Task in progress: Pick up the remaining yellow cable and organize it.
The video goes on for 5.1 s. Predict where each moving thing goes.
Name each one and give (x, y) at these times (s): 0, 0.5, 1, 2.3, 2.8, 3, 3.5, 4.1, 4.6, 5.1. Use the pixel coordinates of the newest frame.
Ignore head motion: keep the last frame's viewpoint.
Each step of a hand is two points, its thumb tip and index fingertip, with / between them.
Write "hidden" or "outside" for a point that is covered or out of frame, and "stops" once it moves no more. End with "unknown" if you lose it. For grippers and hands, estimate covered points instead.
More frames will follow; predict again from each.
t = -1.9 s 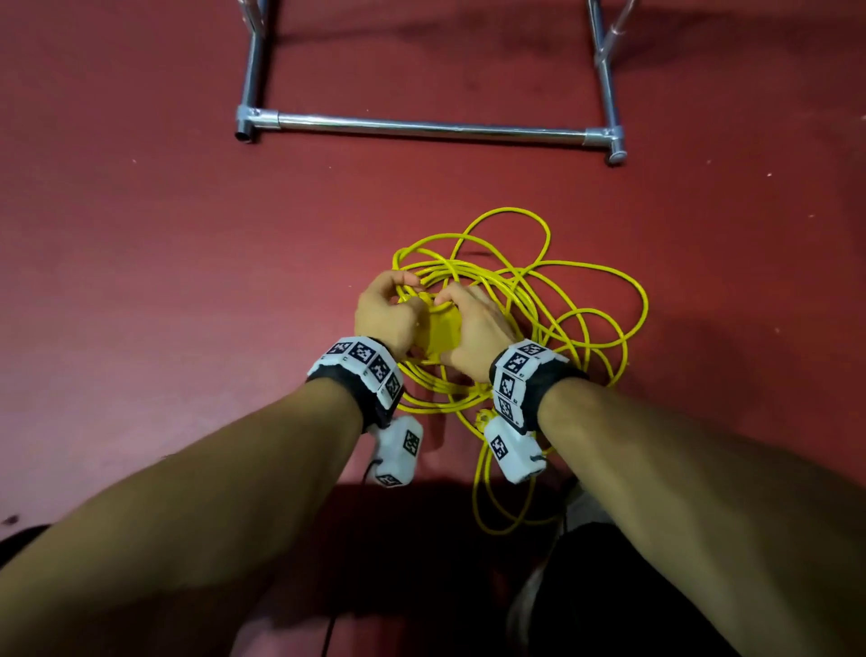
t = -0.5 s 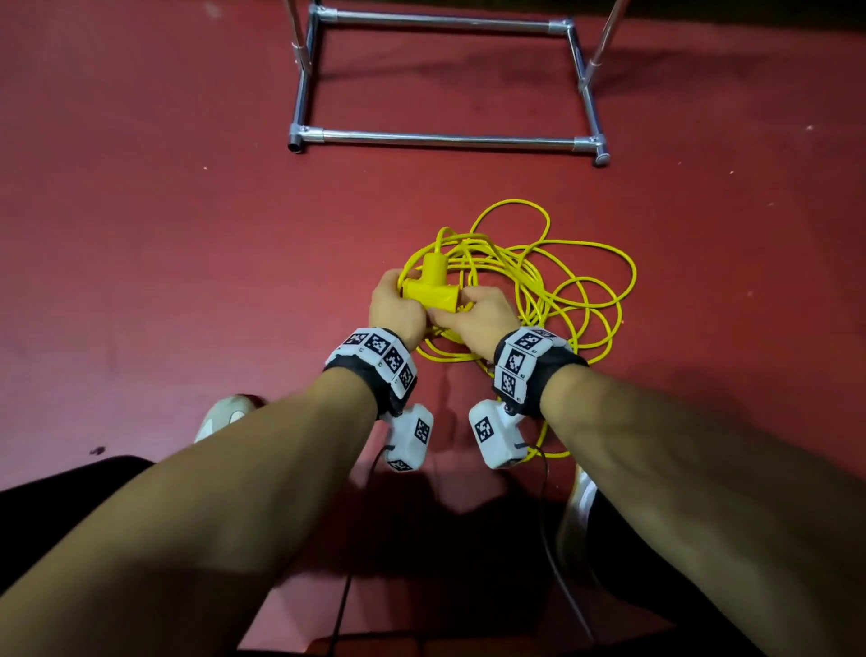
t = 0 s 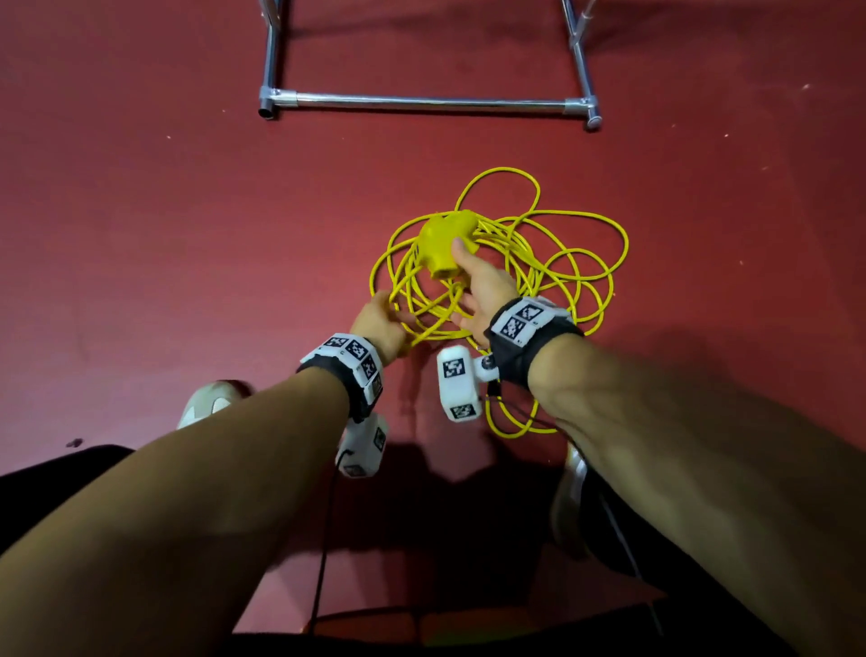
yellow extension cable with socket block: (494, 257) (490, 254) (489, 275) (501, 263) (503, 261) (484, 254) (472, 308) (472, 309) (470, 294) (483, 286)
left hand: (400, 335)/(409, 309) (375, 363)/(384, 360) (421, 391)/(413, 377) (451, 298)/(436, 299) (426, 262)/(439, 256) (410, 243)/(418, 241) (398, 258)/(405, 258) (424, 253)/(419, 250) (411, 245)/(408, 261) (353, 258)/(359, 259)
right hand: (443, 242)/(455, 268) (451, 240)/(433, 271) (474, 318)/(475, 329) (483, 291)/(490, 287) (458, 307)/(455, 301) (451, 277)/(447, 279) (444, 275)/(456, 268) (438, 263)/(451, 235) (450, 264)/(474, 287) (485, 315)/(499, 313)

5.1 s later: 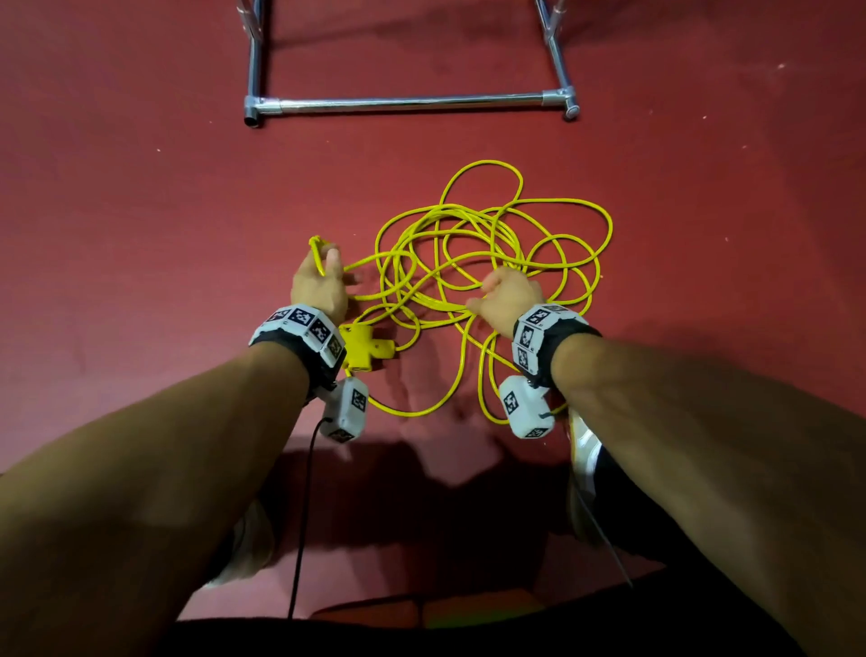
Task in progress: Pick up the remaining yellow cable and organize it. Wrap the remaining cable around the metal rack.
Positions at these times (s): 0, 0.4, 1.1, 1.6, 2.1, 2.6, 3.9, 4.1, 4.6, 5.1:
yellow extension cable with socket block: (467, 271) (479, 248) (473, 265) (475, 280) (486, 275) (485, 262) (494, 298) (504, 297) (503, 223) (519, 221)
left hand: (337, 249)/(343, 250) (388, 272)/(392, 276) (375, 322)/(376, 332) (394, 331)/(381, 342) (378, 365)/(375, 326) (406, 280)/(400, 298) outside outside outside outside
right hand: (470, 300)/(485, 298) (422, 303)/(434, 302) (458, 311)/(466, 321) (505, 258)/(521, 254) (404, 360)/(414, 353) (429, 301)/(410, 270) outside/(428, 15) outside outside outside

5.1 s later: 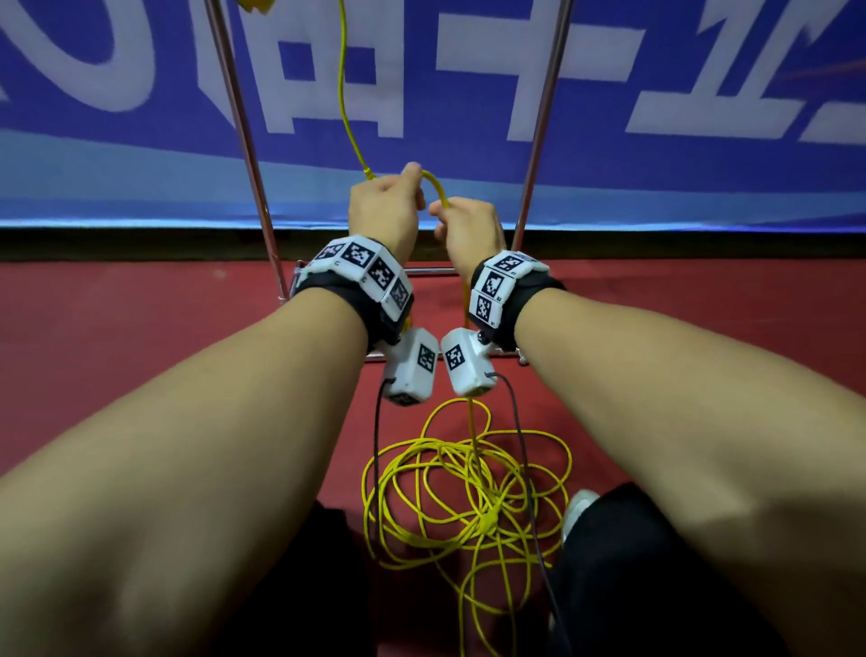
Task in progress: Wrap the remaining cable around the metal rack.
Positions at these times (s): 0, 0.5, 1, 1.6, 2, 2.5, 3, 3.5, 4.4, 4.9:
left hand: (412, 169)/(419, 207) (410, 181)/(420, 219) (381, 168)/(388, 207) (438, 222)/(435, 253) (427, 231)/(419, 265) (310, 217)/(313, 238) (375, 255)/(388, 275) (367, 212)/(378, 239) (390, 249)/(388, 263) unknown
right hand: (435, 208)/(437, 236) (473, 187)/(453, 211) (439, 251)/(450, 282) (445, 250)/(449, 233) (433, 204)/(442, 227) (400, 265)/(409, 305) (412, 253)/(427, 286) (399, 248)/(399, 284) (392, 241)/(425, 271) (411, 302)/(414, 335)

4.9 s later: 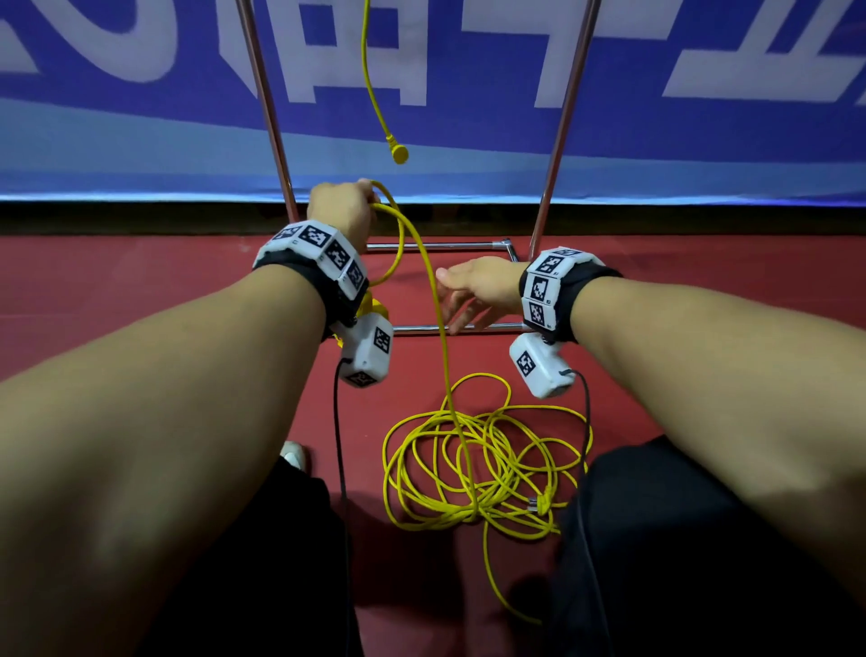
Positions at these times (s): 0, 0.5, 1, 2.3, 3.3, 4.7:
yellow extension cable with socket block: (480, 458) (479, 455) (472, 449) (472, 445) (481, 438) (481, 438)
right hand: (436, 269)/(438, 302) (468, 222)/(463, 265) (413, 218)/(434, 230) (421, 215)/(445, 249) (483, 174)/(481, 217) (475, 189)/(485, 240)

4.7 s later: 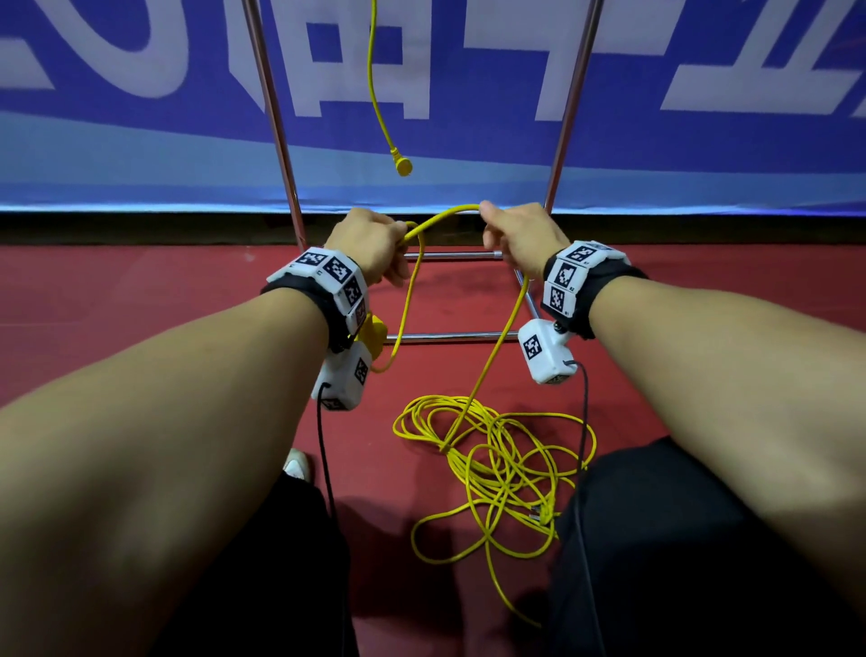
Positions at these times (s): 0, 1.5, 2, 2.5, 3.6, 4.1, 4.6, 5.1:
left hand: (401, 225)/(406, 254) (375, 181)/(381, 215) (338, 162)/(358, 194) (328, 160)/(351, 194) (408, 181)/(408, 219) (390, 189)/(388, 225) (413, 213)/(406, 245) (396, 198)/(395, 232)
right hand: (478, 201)/(488, 250) (480, 223)/(470, 251) (487, 278)/(483, 293) (503, 215)/(491, 234) (418, 221)/(435, 217) (449, 212)/(457, 254) (411, 229)/(439, 233) (454, 259)/(458, 288)

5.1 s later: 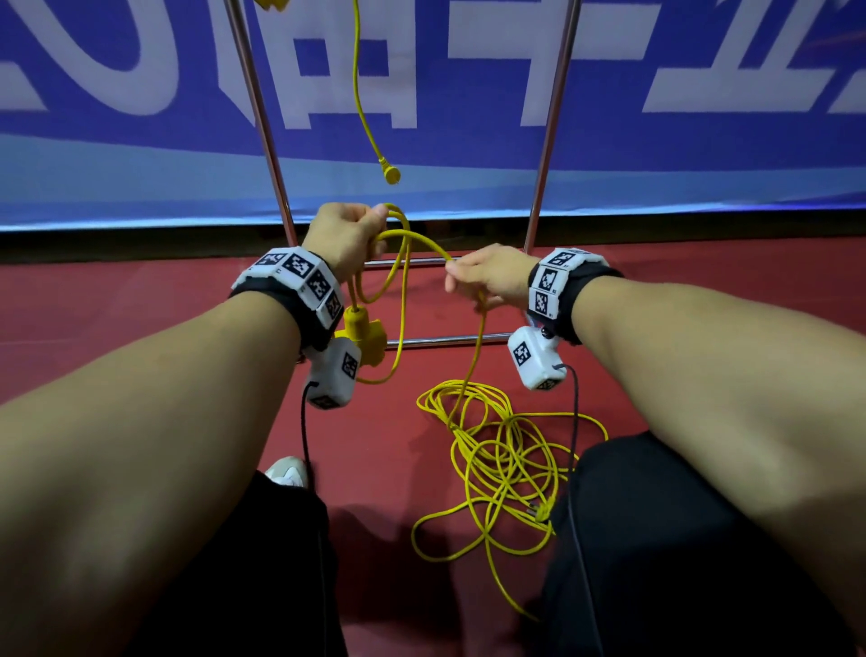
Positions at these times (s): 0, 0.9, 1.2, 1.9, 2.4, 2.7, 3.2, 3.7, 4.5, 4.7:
left hand: (382, 205)/(383, 239) (417, 233)/(407, 271) (423, 272)/(401, 296) (427, 260)/(392, 289) (440, 234)/(395, 267) (424, 203)/(394, 249) (434, 223)/(412, 276) (416, 209)/(401, 256) (425, 227)/(408, 278) (410, 215)/(394, 258)
right hand: (442, 263)/(447, 291) (420, 233)/(441, 256) (420, 243)/(440, 262) (421, 241)/(433, 257) (434, 235)/(442, 239) (440, 270)/(452, 296) (454, 226)/(455, 259) (432, 240)/(444, 279) (423, 235)/(442, 276) (431, 232)/(450, 267)

